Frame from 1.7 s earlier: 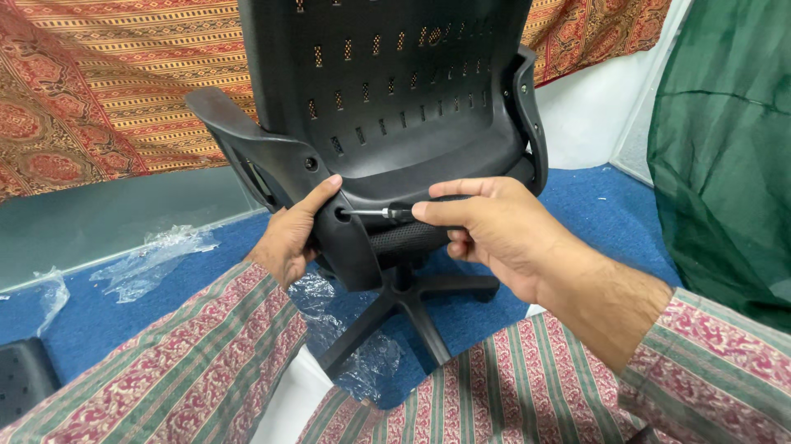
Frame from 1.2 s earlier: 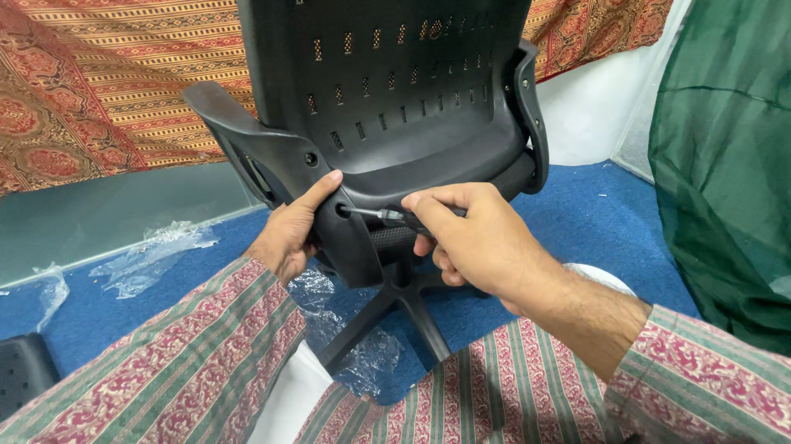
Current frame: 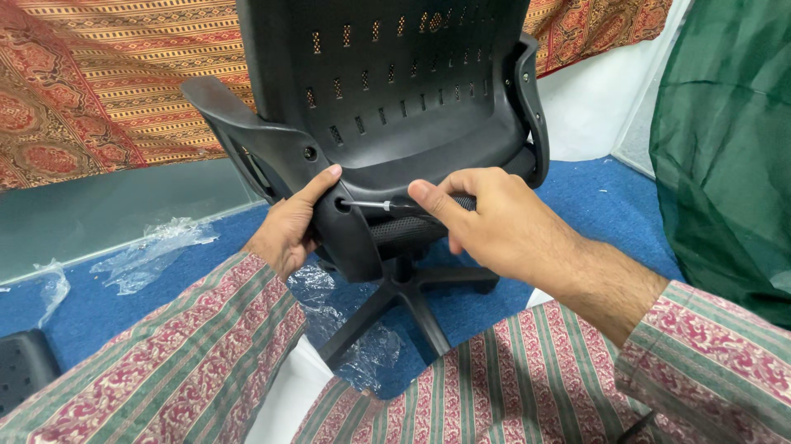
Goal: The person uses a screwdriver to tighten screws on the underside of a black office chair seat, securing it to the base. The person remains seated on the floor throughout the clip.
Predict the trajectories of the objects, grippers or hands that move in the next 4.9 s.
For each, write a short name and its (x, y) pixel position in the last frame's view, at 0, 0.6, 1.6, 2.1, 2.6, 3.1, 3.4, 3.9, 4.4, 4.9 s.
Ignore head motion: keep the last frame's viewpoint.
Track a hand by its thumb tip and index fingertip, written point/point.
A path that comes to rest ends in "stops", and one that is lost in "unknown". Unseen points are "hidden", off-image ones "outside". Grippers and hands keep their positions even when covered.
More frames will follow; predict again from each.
black-handled screwdriver: (409, 206) (414, 216) (404, 225) (410, 215) (400, 224) (398, 221) (406, 218) (403, 225) (392, 234) (395, 227)
right hand: (427, 200)/(447, 220) (443, 187)/(453, 229) (405, 237)/(422, 226) (435, 194)/(448, 232) (394, 242)/(410, 227) (421, 200)/(411, 202) (434, 194)/(422, 211) (421, 206)/(427, 236) (405, 269)/(400, 218) (422, 201)/(407, 196)

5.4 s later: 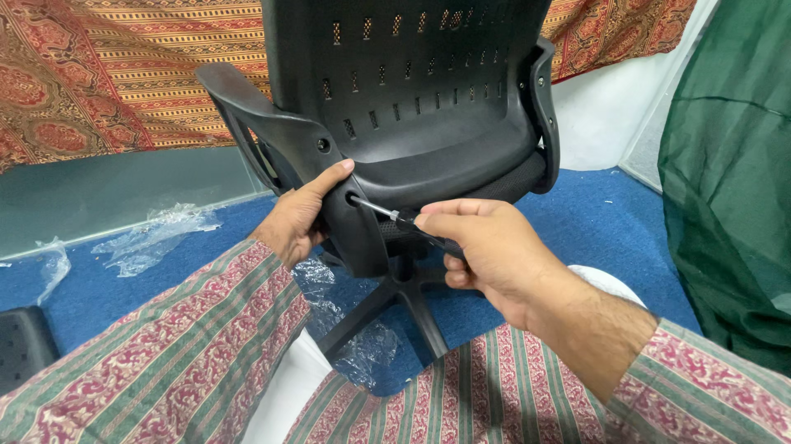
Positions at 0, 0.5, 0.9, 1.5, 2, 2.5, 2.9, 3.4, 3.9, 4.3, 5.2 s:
left hand: (346, 166)/(343, 188) (345, 166)/(346, 187) (348, 167)/(347, 188) (348, 168)/(346, 184) (349, 167)/(348, 193) (345, 152)/(351, 164) (354, 156)/(334, 168) (349, 159)/(334, 171) (348, 159)/(340, 176) stops
right hand: (418, 216)/(412, 221) (410, 234)/(414, 212) (428, 214)/(416, 199) (438, 220)/(435, 242) (424, 247)/(411, 211) (433, 236)/(436, 190) (435, 199)/(425, 231) (413, 242)/(411, 239) (412, 254)/(416, 213) (436, 225)/(419, 213) (424, 256)/(404, 216)

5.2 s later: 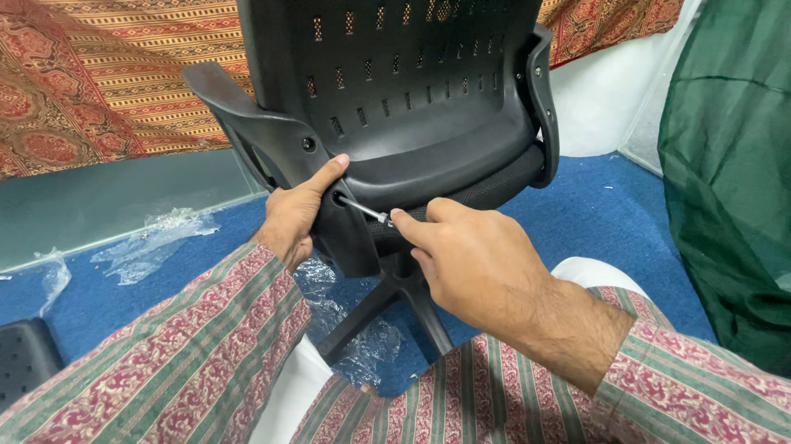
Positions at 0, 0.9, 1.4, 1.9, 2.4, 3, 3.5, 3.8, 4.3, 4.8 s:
right hand: (415, 255)/(394, 214) (417, 200)/(417, 225) (404, 245)/(410, 248) (415, 241)/(420, 233) (430, 208)/(411, 211) (417, 243)/(405, 209) (430, 223)/(421, 186) (425, 214)/(420, 199) (406, 251)/(410, 222) (423, 227)/(417, 210)

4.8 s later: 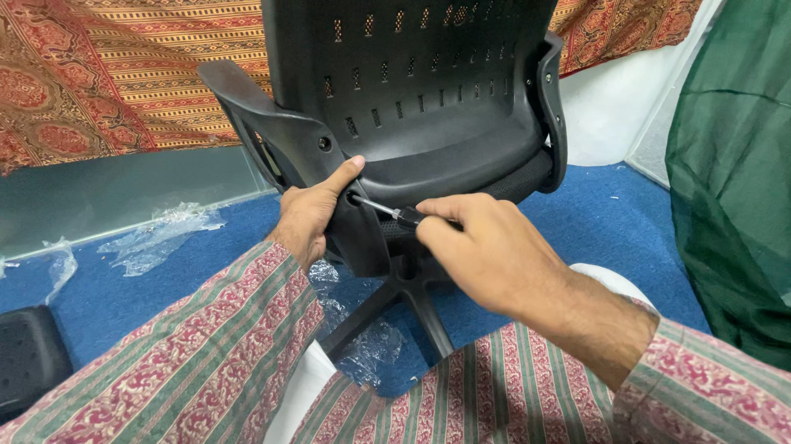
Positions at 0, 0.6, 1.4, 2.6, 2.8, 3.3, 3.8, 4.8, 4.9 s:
black-handled screwdriver: (412, 218) (422, 218) (409, 219) (407, 230) (400, 230) (408, 229) (404, 236) (408, 229) (407, 228)
right hand: (433, 228)/(427, 211) (469, 189)/(444, 229) (409, 242)/(412, 202) (429, 206)/(416, 255) (409, 231)/(407, 259) (409, 252)/(412, 241) (406, 268)/(428, 254) (423, 219)/(418, 238) (413, 222)/(409, 232)

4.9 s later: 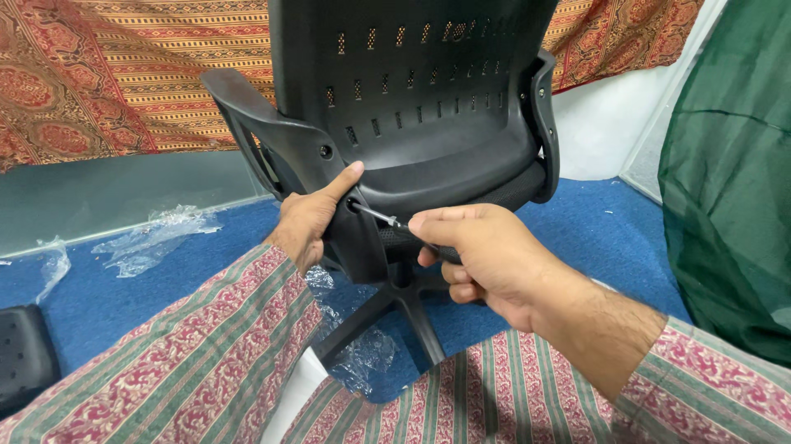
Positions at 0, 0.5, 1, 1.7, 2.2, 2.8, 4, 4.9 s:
left hand: (355, 164)/(350, 189) (348, 156)/(334, 191) (349, 157)/(340, 187) (350, 157)/(338, 193) (355, 159)/(343, 190) (356, 164)/(346, 169) (359, 164)/(342, 176) (361, 166)/(339, 183)
right hand: (415, 224)/(410, 233) (414, 253)/(408, 209) (428, 253)/(424, 198) (445, 214)/(454, 244) (438, 253)/(437, 211) (446, 223)/(428, 217) (424, 247)/(403, 261) (421, 240)/(418, 255)

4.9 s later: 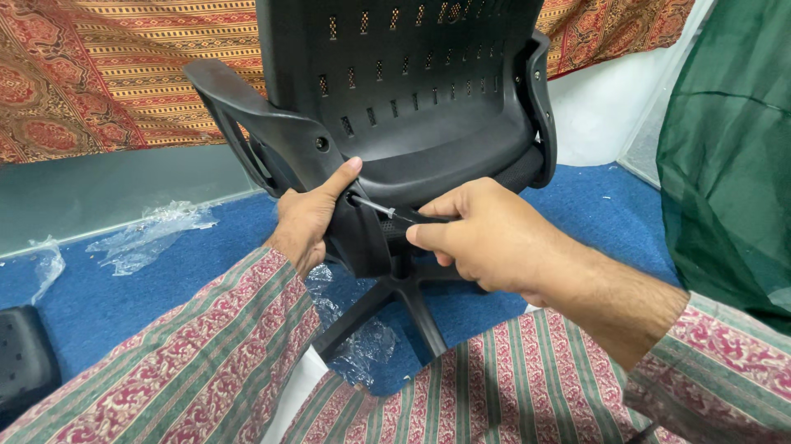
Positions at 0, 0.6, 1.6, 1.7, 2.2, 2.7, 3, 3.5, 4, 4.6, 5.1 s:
black-handled screwdriver: (408, 218) (410, 231) (408, 230) (409, 231) (416, 218) (429, 227) (418, 222) (411, 224) (420, 219) (413, 216) (414, 229)
right hand: (416, 236)/(414, 251) (431, 270)/(428, 243) (415, 259)/(409, 243) (430, 267)/(420, 222) (448, 211)/(430, 221) (459, 208)/(444, 226) (441, 222)/(447, 237) (420, 250)/(417, 208) (444, 211)/(435, 225) (429, 224)/(435, 246) (436, 265)/(419, 215)

